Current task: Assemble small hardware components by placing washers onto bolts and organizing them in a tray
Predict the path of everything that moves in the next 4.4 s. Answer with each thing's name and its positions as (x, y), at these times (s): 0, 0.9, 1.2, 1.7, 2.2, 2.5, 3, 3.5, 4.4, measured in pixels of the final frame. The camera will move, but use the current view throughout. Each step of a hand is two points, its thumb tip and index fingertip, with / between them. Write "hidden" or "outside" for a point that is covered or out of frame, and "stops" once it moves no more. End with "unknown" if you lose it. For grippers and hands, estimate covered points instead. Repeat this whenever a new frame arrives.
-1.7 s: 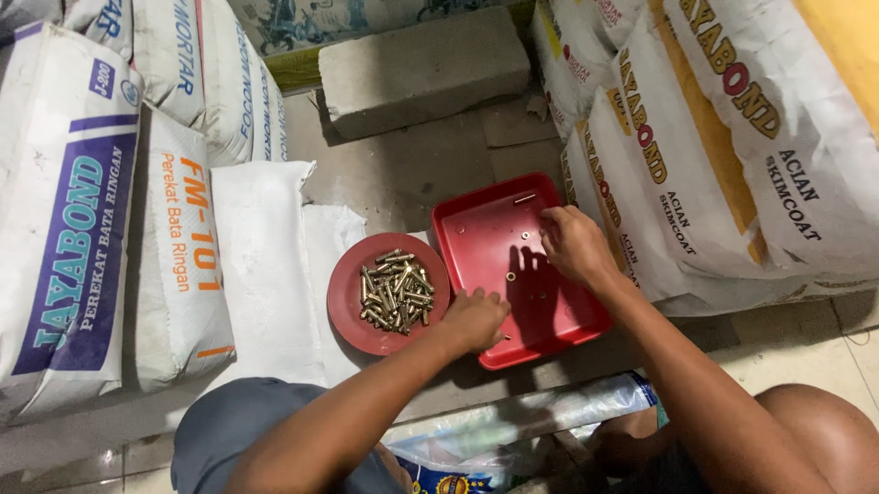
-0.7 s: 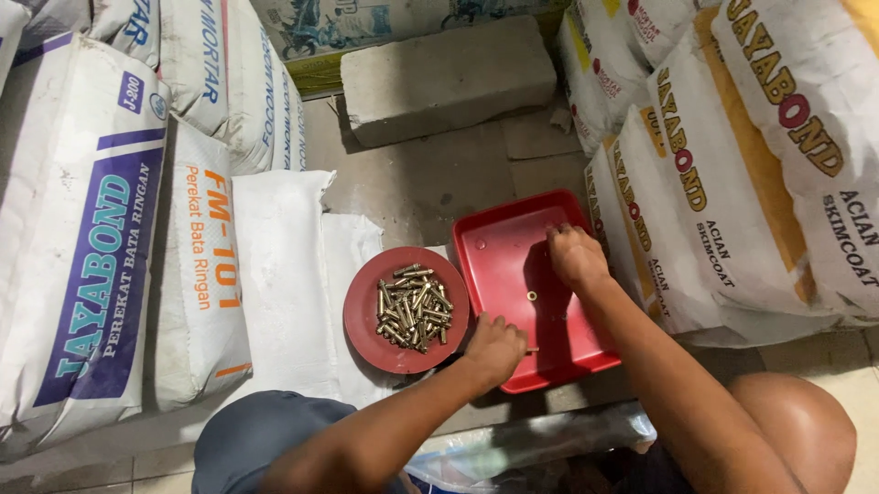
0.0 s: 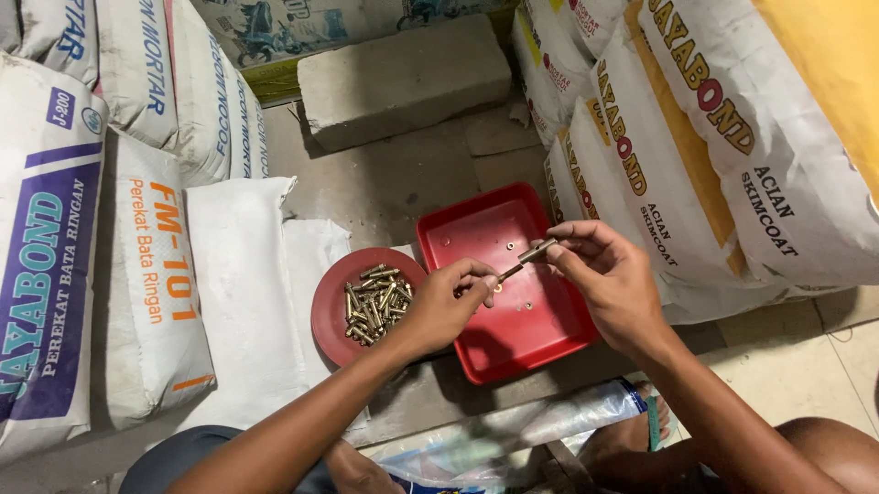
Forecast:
metal anchor sleeve: (537, 251) (498, 253) (490, 265) (503, 259) (482, 266) (478, 261) (476, 267) (473, 267) (493, 258)
threaded metal bolt: (508, 273) (475, 260) (478, 266) (483, 261) (488, 256) (490, 253) (490, 263) (489, 261) (501, 253)
flat metal washer: (497, 288) (497, 288) (497, 288) (497, 288) (497, 288) (497, 288) (513, 285) (499, 276) (509, 253)
left hand: (490, 281)/(499, 277) (466, 238)/(485, 238) (470, 242)/(483, 246) (494, 278)/(493, 283) (481, 281)/(473, 284) (475, 277)/(476, 273) (468, 283)/(463, 281) (468, 283)/(469, 278) (486, 273)/(490, 265)
right hand: (554, 250)/(553, 230) (512, 259)/(516, 239) (488, 274)/(496, 257) (513, 238)/(518, 248) (486, 252)/(493, 257) (490, 281)/(497, 272) (516, 292)/(518, 278) (496, 285)/(498, 276) (517, 250)/(512, 237)

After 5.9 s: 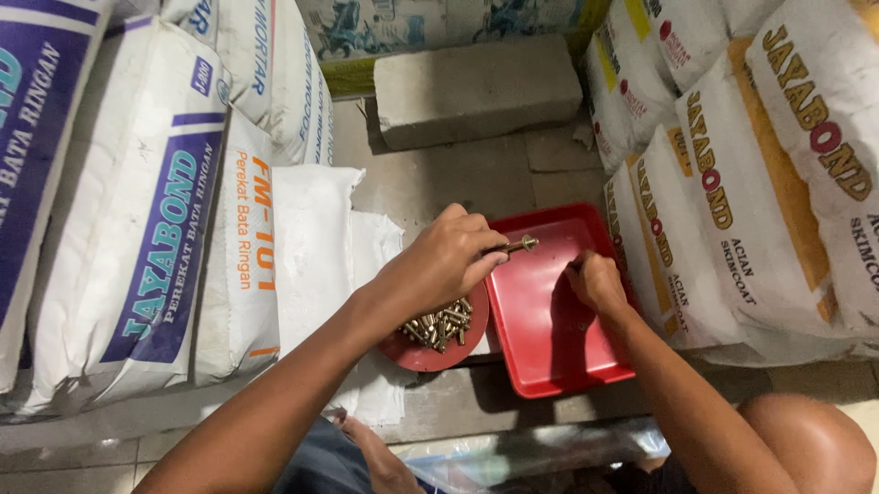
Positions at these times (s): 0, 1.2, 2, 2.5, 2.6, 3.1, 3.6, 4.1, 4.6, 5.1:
metal anchor sleeve: (515, 246) (595, 305) (593, 307) (594, 307) (592, 310) stops
threaded metal bolt: (530, 242) (616, 308) (614, 306) (613, 306) (609, 310) (616, 311) (616, 310) (615, 313) (612, 308) (608, 315)
flat metal washer: (526, 242) (639, 316) (628, 315) (632, 315) (632, 315) (631, 318) (632, 318) (630, 320) (627, 315) (623, 324)
small metal nut: (571, 266) (676, 327) (660, 322) (654, 321) (641, 322) (641, 318) (645, 319) (643, 323) (636, 317) (639, 327)
left hand: (500, 260)/(504, 251) (577, 317)/(583, 309) (570, 325)/(576, 316) stops
right hand: (570, 272)/(574, 267) (644, 326)/(641, 307) (641, 317)/(628, 279) (631, 321)/(621, 294) (624, 319)/(615, 306) (631, 302)/(619, 319) (632, 315)/(612, 303) (624, 327)/(614, 308) (638, 295)/(627, 317) (617, 334)/(607, 310)

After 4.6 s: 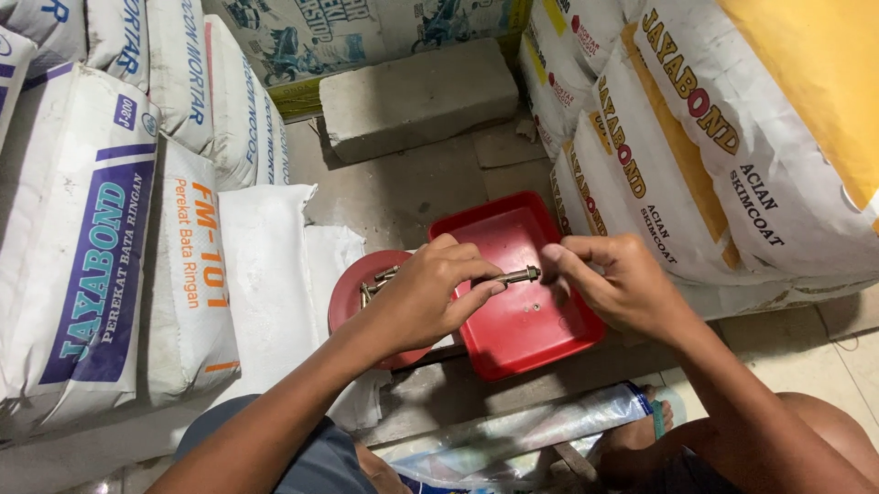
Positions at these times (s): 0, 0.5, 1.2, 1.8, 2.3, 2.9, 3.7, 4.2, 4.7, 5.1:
threaded metal bolt: (530, 273) (528, 280) hidden hidden (510, 277) (512, 274) (516, 270) stops
left hand: (493, 291)/(497, 285) (495, 293)/(498, 288) (494, 286)/(490, 279) (504, 279)/(493, 307) (500, 279)/(481, 305) (494, 288)/(484, 302) (496, 286)/(496, 290) (502, 280)/(502, 282) stops
right hand: (550, 257)/(545, 280) (533, 296)/(524, 275) (524, 261)/(526, 286) (518, 269)/(513, 279) (519, 276)/(515, 277) (519, 277)/(513, 260) (526, 270)/(522, 271) (525, 273)/(516, 261) (529, 265)/(525, 262) (526, 270)/(523, 267)

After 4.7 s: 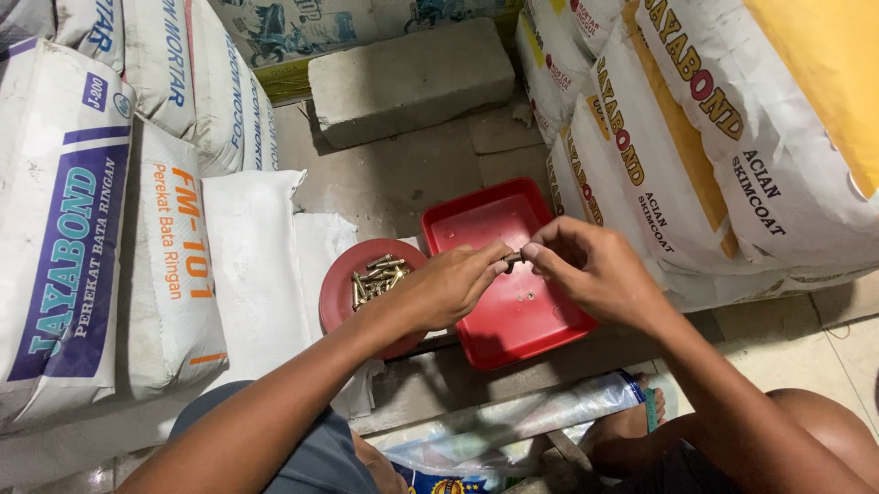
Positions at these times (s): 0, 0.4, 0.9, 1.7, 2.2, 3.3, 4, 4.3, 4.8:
threaded metal bolt: (519, 255) (519, 256) (521, 252) (514, 250) (513, 253) (517, 255) (498, 255) (492, 250) (491, 258)
flat metal washer: hidden hidden (520, 252) (515, 250) hidden hidden (485, 289) stops
left hand: (502, 267)/(503, 269) (501, 267)/(499, 270) (497, 263)/(496, 268) (494, 258)/(491, 273) (488, 261)/(486, 281) (490, 261)/(482, 284) (492, 251)/(500, 255) (492, 256)/(499, 249) (499, 267)/(507, 257)
right hand: (532, 254)/(528, 250) (529, 259)/(526, 256) (531, 266)/(525, 243) (526, 253)/(518, 240) (522, 250)/(518, 242) (518, 269)/(510, 244) (538, 245)/(530, 225) (532, 246)/(526, 227) (526, 243)/(521, 232)

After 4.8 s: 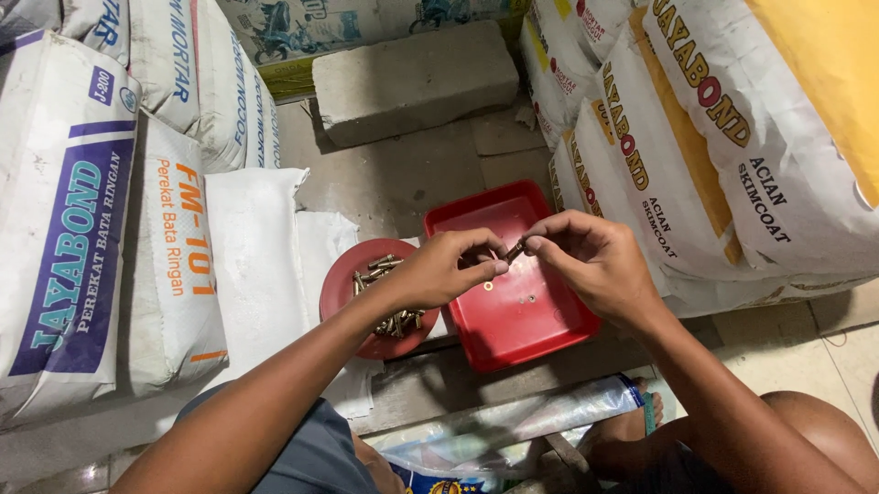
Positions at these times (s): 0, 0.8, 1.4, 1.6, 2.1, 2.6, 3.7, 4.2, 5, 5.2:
metal anchor sleeve: (516, 250) (495, 278) (481, 297) (481, 297) (473, 292) (498, 283) (536, 254) (505, 258) (534, 230) (539, 224)
threaded metal bolt: (494, 257) (502, 246) hidden hidden hidden hidden (500, 298) (479, 238) (481, 224) (487, 227)
small metal nut: hidden (525, 234) (530, 215) stops
left hand: (503, 266)/(511, 256) (512, 251)/(520, 232) (466, 404)/(434, 395) (443, 396)/(436, 395) (429, 375)/(429, 356) (434, 382)/(421, 352) (484, 310)/(480, 325) (511, 247)/(502, 265) (479, 221)/(481, 213) (483, 220)/(487, 214)
right hand: (531, 243)/(526, 231) (525, 250)/(524, 225) (518, 272)/(512, 244) (514, 297)/(507, 274) (476, 301)/(476, 296) (500, 291)/(501, 282) (530, 259)/(525, 249) (505, 264)/(503, 251) (537, 243)/(537, 228) (551, 234)/(549, 224)

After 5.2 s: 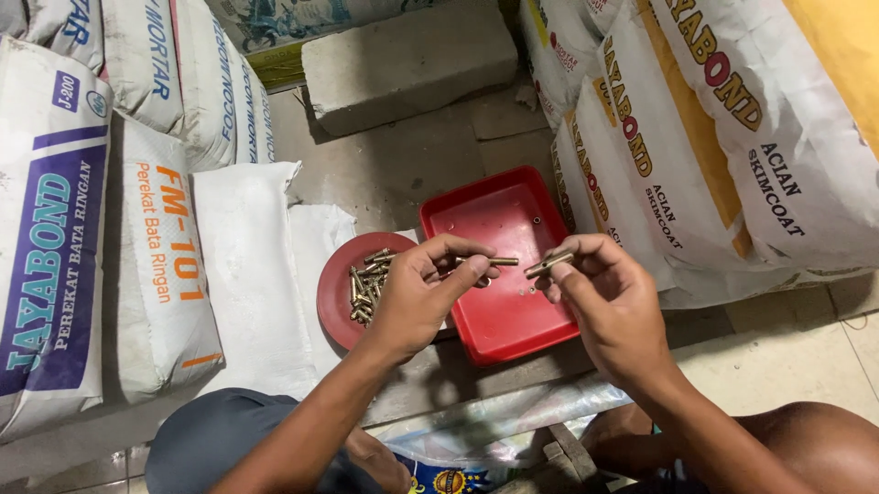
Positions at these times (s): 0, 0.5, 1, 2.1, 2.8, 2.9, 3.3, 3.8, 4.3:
metal anchor sleeve: (548, 263) (528, 274) (505, 276) (542, 235) (478, 269) (478, 269) hidden hidden hidden
threaded metal bolt: (492, 261) (492, 267) hidden (483, 244) (513, 243) stops
assembled anchor bolt: hidden hidden hidden hidden hidden hidden (423, 276) (446, 256) (419, 264)
left hand: (487, 260)/(492, 250) (486, 261)/(497, 251) (487, 273)/(510, 259) (472, 243)/(473, 243) (410, 298)/(415, 288) (409, 290)/(409, 288) (421, 280)/(416, 275) (442, 258)/(445, 251) (409, 266)/(413, 258)
right hand: (561, 270)/(559, 257) (532, 287)/(540, 271) (502, 286)/(503, 269) (557, 236)/(549, 229) (431, 291)/(422, 276) (420, 293)/(407, 277) (434, 281)/(429, 273) (453, 258)/(449, 253) (428, 266)/(426, 261)

